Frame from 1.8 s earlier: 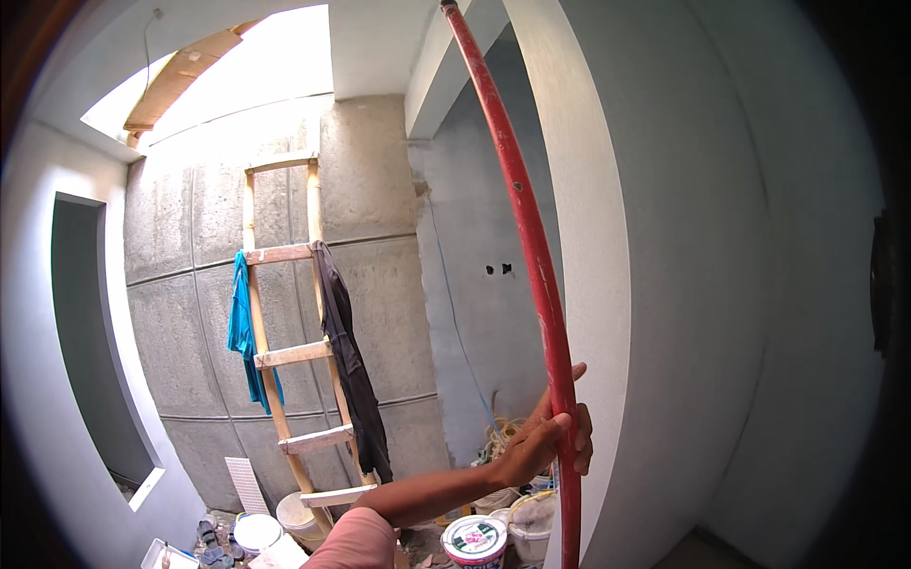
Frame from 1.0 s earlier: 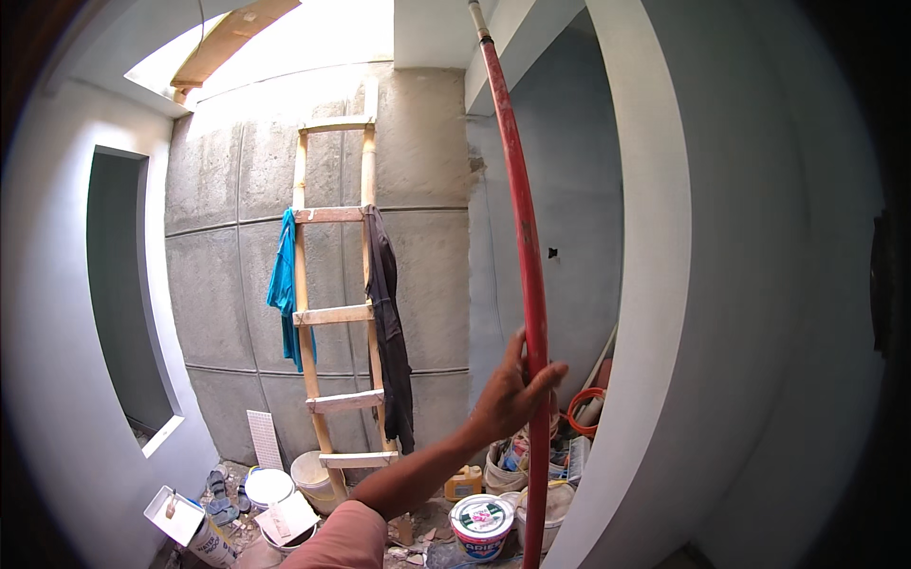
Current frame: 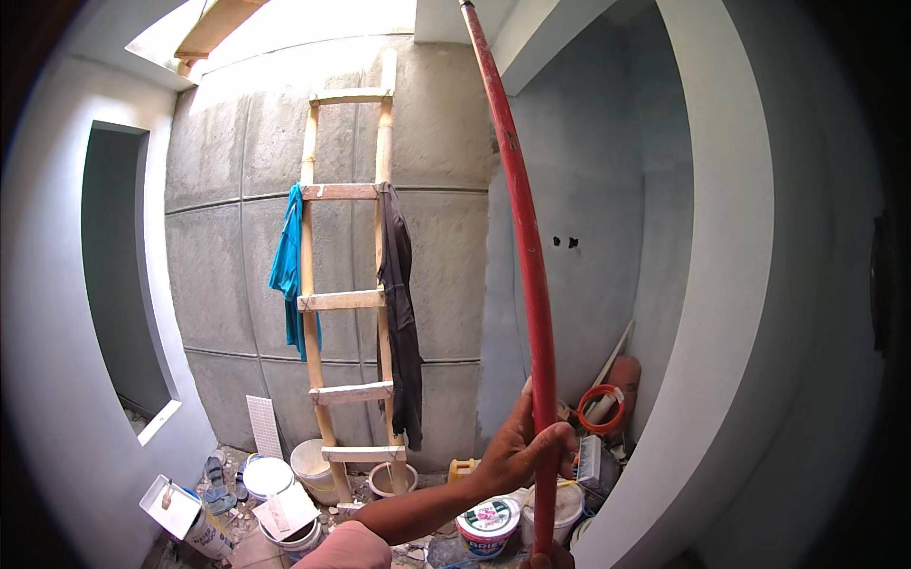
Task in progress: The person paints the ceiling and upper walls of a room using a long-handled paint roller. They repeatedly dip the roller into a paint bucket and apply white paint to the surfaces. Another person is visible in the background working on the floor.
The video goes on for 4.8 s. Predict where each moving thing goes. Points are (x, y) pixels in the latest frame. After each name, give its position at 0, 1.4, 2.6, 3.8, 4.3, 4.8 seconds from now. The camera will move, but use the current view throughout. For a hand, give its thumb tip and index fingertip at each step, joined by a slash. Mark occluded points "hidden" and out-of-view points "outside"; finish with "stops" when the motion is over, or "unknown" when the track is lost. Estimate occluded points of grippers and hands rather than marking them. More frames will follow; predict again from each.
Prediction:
paint roller with long red pole: (528, 249) (462, 223) (506, 272) (526, 235) (512, 205) (532, 205)
left hand: (563, 428)/(548, 372) (491, 266)/(470, 241) (540, 344)/(529, 310) (544, 253)/(539, 250) (525, 221)/(524, 219) (549, 239)/(548, 233)
right hand: (528, 561)/(531, 551) (466, 399)/(473, 397) outside (532, 478)/(547, 470) (526, 384)/(538, 376) (540, 439)/(554, 424)

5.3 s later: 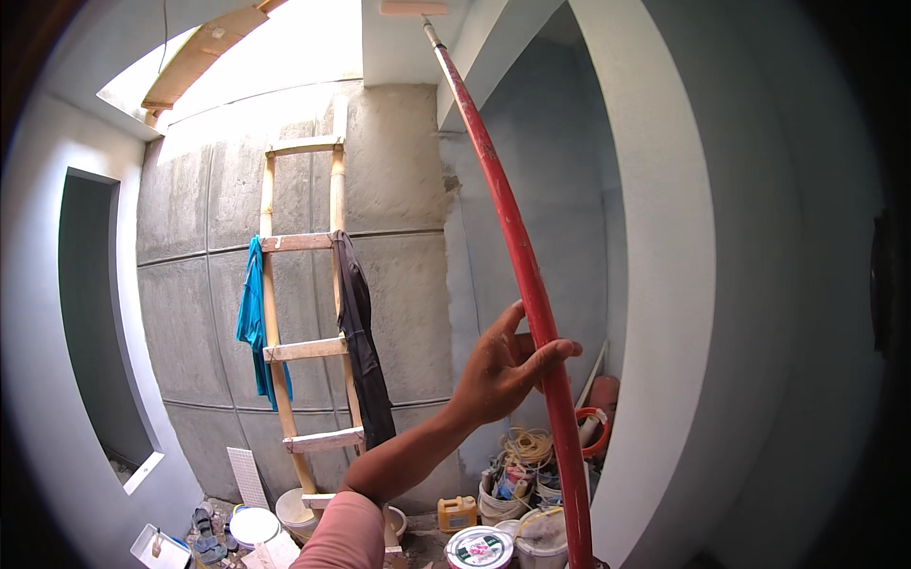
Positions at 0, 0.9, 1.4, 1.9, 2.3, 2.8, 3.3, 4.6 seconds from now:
paint roller with long red pole: (518, 242) (492, 232) (462, 357) (443, 428) (458, 453) (505, 476) (581, 481) hidden
left hand: (565, 345)/(549, 306) (534, 335)/(553, 322) (448, 416)/(497, 416) (433, 474)/(477, 472) (446, 507)/(497, 500) (492, 520)/(538, 506) (557, 495)/(597, 497) unknown
right hand: outside/(573, 563) outside outside unknown

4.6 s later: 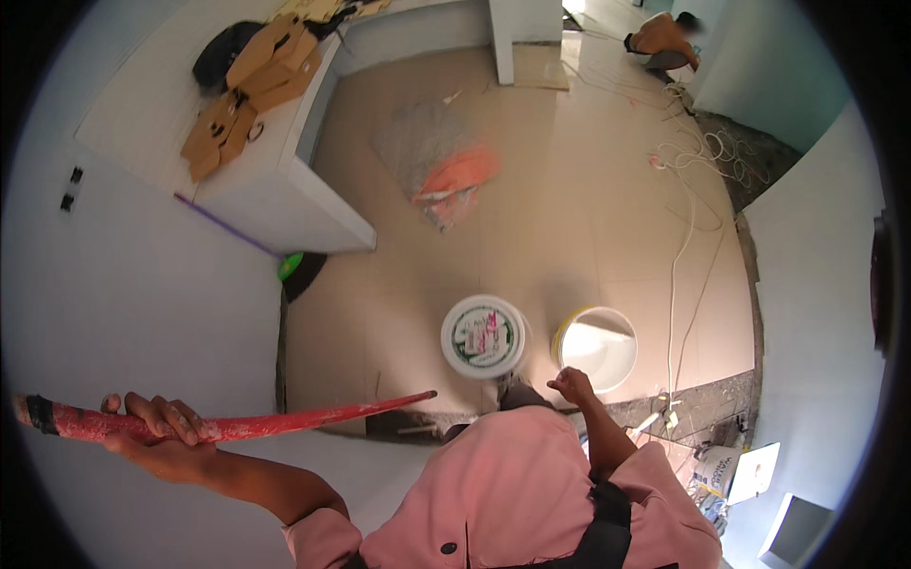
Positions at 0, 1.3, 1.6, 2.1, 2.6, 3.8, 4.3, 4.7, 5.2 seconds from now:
paint roller with long red pole: (121, 427) (227, 75) (247, 56) outside outside outside outside outside outside
left hand: (100, 441)/(114, 391) (217, 77)/(241, 65) (237, 61)/(263, 49) outside outside outside outside outside outside
right hand: (548, 385)/(560, 382) (530, 342)/(566, 356) (514, 334)/(536, 353) (651, 148)/(671, 174) (710, 58)/(732, 84) (737, 51)/(748, 67) (748, 46)/(752, 53) (785, 59)/(784, 60) (798, 65)/(797, 65)

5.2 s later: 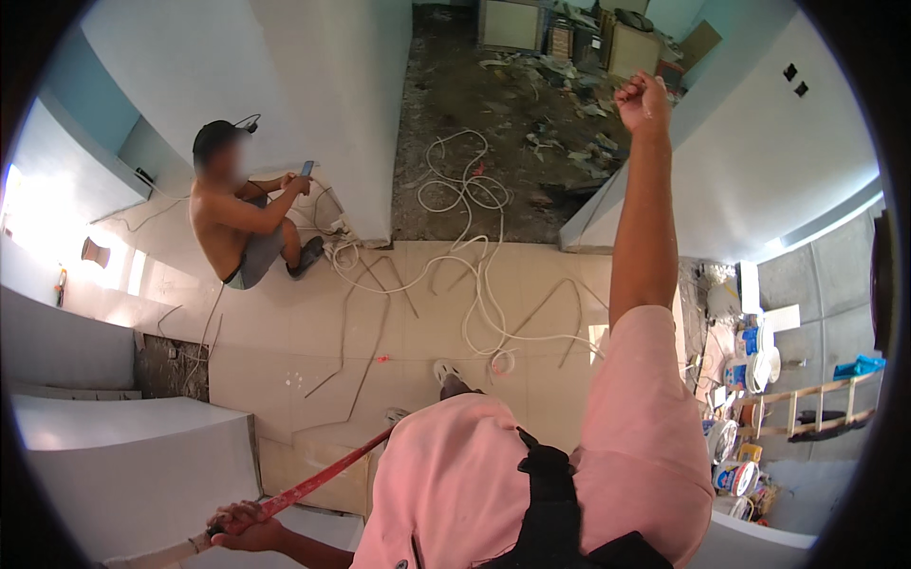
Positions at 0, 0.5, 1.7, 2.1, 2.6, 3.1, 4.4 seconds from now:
paint roller with long red pole: (270, 506) (266, 499) (270, 504) (262, 494) (242, 516) (235, 529) (96, 514)
left hand: (211, 541)/(223, 515) (253, 510)/(267, 494) (246, 519)/(258, 501) (249, 500)/(263, 491) (188, 547)/(187, 501) outside/(159, 516) (109, 515)/(123, 525)
right hand: (638, 71)/(644, 79) (413, 178)/(420, 183) (356, 355)/(369, 356) (319, 407)/(330, 401) (263, 496)/(248, 477) (207, 562)/(207, 550) (174, 527)/(178, 513)

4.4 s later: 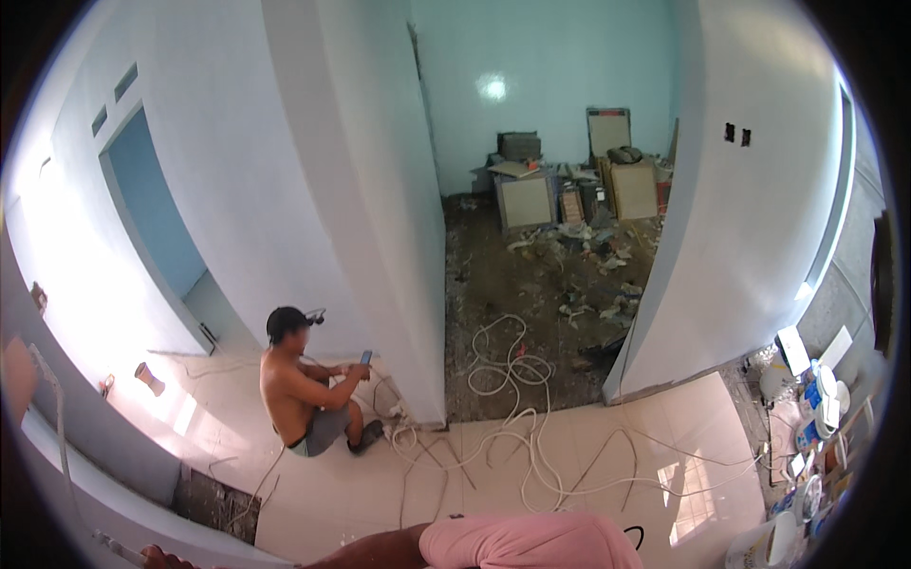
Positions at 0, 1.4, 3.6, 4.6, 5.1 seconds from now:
paint roller with long red pole: (128, 552) (178, 496) outside outside outside
left hand: (149, 556)/(160, 568) (186, 484)/(195, 507) (198, 459)/(194, 439) outside unknown
right hand: outside (236, 550)/(243, 556) unknown

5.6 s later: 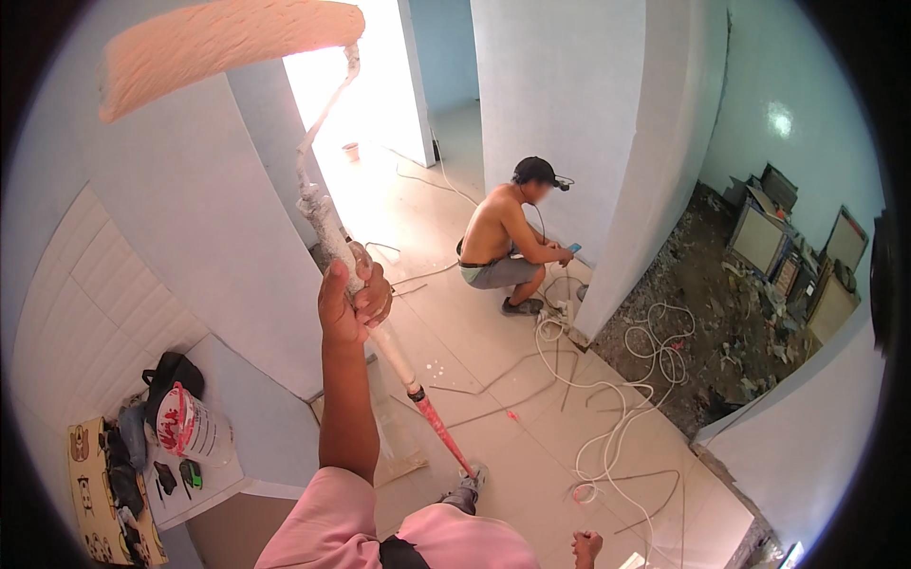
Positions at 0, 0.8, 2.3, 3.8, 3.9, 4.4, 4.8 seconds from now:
paint roller with long red pole: (417, 394) (415, 398) (398, 388) (394, 388) (387, 381) (286, 225) (331, 266)
left hand: (329, 259)/(362, 275) (326, 266)/(358, 279) (276, 270)/(305, 280) (291, 261)/(314, 267) (290, 257)/(311, 262) (309, 238)/(327, 236) (328, 238)/(346, 252)
right hand: (576, 534)/(576, 539) (542, 478)/(548, 482) (549, 537)/(552, 541) (712, 418)/(721, 378) outside/(729, 422) (762, 544)/(752, 336) (511, 328)/(508, 315)

